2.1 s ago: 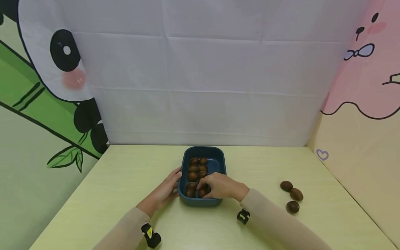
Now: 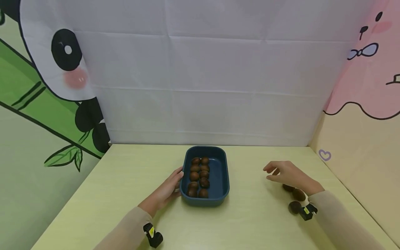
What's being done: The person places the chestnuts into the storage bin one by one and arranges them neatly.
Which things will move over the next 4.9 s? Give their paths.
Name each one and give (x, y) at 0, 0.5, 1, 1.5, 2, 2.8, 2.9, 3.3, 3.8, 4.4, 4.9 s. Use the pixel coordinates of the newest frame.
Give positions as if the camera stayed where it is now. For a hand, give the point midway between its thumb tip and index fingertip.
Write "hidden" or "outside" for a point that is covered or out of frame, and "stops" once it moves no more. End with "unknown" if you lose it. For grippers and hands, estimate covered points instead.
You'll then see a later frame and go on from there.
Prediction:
brown chestnut: (288, 187) (288, 186) (288, 185) (277, 177) (251, 172) (215, 184) (214, 186) (213, 191) stops
right hand: (259, 174) (277, 183) (277, 184) (265, 177) (241, 173) (206, 185) (206, 187) (205, 193) (206, 194) (210, 185) (246, 179)

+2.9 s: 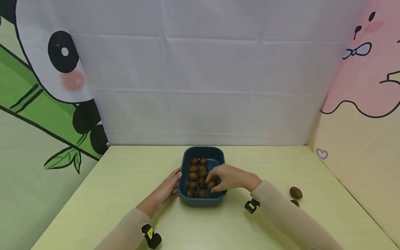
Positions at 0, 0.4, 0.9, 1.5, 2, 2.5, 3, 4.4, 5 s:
brown chestnut: (296, 193) (296, 193) (296, 193) (296, 193) (296, 193) (296, 193) (295, 192) (261, 177) (229, 170)
right hand: (204, 187) (204, 193) (204, 193) (208, 185) (244, 178) (276, 181) (285, 190) (251, 179) (221, 173)

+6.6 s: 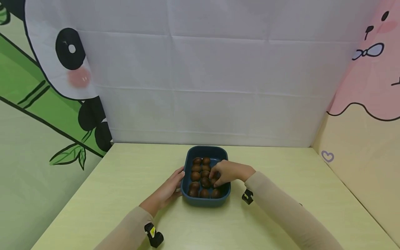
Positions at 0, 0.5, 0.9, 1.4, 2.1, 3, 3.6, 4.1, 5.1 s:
brown chestnut: hidden hidden hidden hidden (296, 208) (289, 204) (263, 189) (235, 172) (215, 170)
right hand: (207, 182) (208, 179) (218, 180) (245, 185) (284, 206) (278, 205) (253, 190) (225, 174) (206, 171)

